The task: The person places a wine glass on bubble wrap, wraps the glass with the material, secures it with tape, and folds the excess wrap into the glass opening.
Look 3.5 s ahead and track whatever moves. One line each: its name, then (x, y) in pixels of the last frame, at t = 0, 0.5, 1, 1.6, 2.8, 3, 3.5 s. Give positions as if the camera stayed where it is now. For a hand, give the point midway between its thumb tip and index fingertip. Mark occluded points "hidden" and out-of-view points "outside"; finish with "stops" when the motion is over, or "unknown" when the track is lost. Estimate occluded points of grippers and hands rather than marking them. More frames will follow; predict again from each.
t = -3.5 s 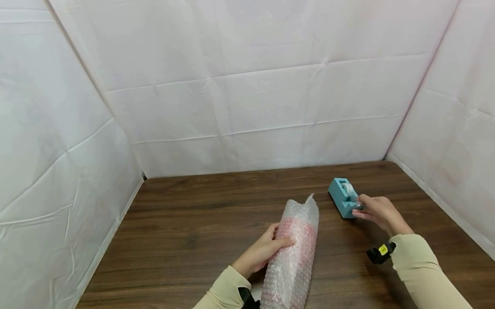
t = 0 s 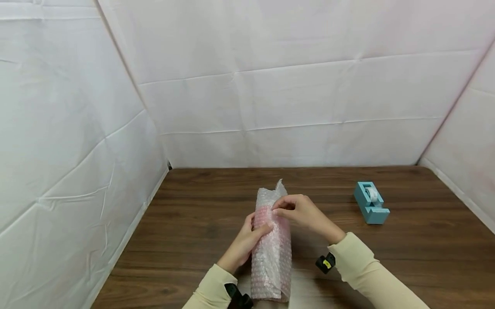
right hand: (275, 209) (271, 209) (272, 209) (284, 199) (285, 202) (287, 203) (295, 200)

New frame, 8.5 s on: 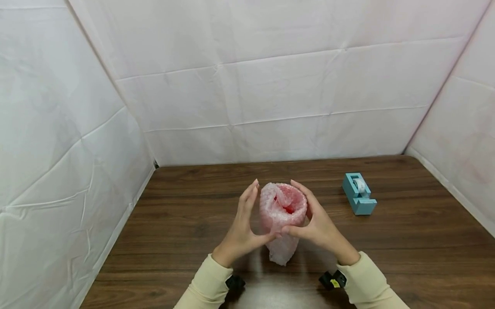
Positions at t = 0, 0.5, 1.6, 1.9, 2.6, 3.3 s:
red wine glass in bubble wrap: (282, 221) (282, 227) (284, 227) (284, 225) (280, 219) (268, 184)
left hand: (270, 209) (281, 224) (281, 223) (276, 212) (275, 211) (263, 179)
right hand: (288, 203) (284, 208) (285, 208) (290, 203) (291, 199) (280, 172)

